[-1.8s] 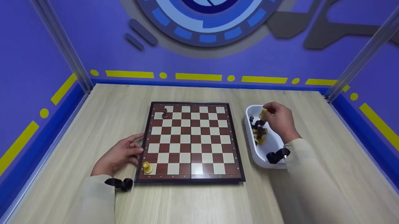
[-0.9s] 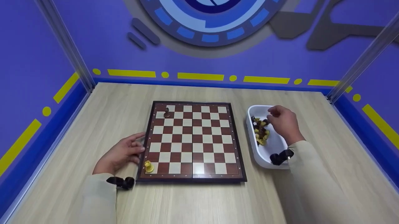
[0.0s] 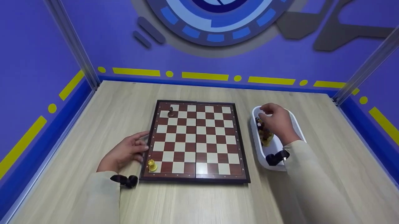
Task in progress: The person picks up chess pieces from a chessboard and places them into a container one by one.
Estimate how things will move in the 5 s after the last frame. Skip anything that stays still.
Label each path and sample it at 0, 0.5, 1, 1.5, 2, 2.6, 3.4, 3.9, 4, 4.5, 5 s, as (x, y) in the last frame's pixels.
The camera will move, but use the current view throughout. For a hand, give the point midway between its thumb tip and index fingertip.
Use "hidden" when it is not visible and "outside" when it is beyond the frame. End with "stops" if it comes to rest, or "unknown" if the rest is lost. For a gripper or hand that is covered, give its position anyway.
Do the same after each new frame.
dark brown chess piece: (171, 112) (171, 112) (171, 112) (171, 112) (171, 112) (171, 112) (172, 113) (172, 113) (172, 112) (180, 113) (192, 112)
right hand: (262, 114) (246, 113) (227, 108) (206, 106) (190, 107) (175, 111) (172, 111) (175, 110) (176, 110) (181, 111) (191, 111)

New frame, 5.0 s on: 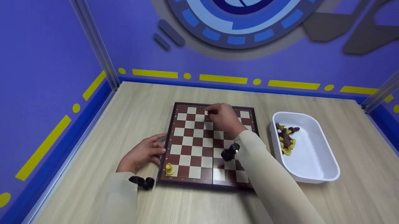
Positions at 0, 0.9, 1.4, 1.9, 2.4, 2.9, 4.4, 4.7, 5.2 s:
dark brown chess piece: (210, 116) (236, 120) (248, 123) (261, 125) (274, 126) (288, 128) (313, 152) stops
right hand: (209, 115) (235, 118) (248, 121) (261, 122) (274, 123) (288, 126) (294, 133) (291, 131) (281, 132)

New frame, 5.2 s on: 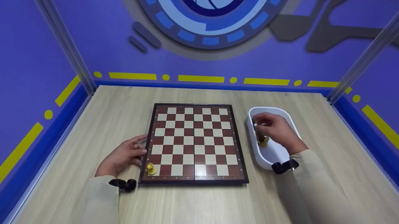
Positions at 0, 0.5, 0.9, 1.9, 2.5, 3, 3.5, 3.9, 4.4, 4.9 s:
right hand: (256, 125) (246, 128) (235, 130) (206, 140) (194, 146) (185, 152) (177, 158) (170, 161) (160, 165) (152, 169)

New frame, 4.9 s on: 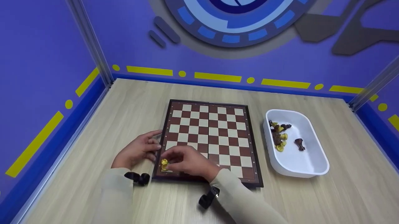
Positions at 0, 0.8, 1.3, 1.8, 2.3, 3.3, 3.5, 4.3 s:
yellow chess rook: (165, 165) (165, 165) (169, 162) (179, 157) (191, 153) (223, 144) (230, 142) (272, 139)
right hand: (166, 165) (164, 165) (170, 161) (180, 157) (192, 153) (224, 144) (232, 142) (275, 139)

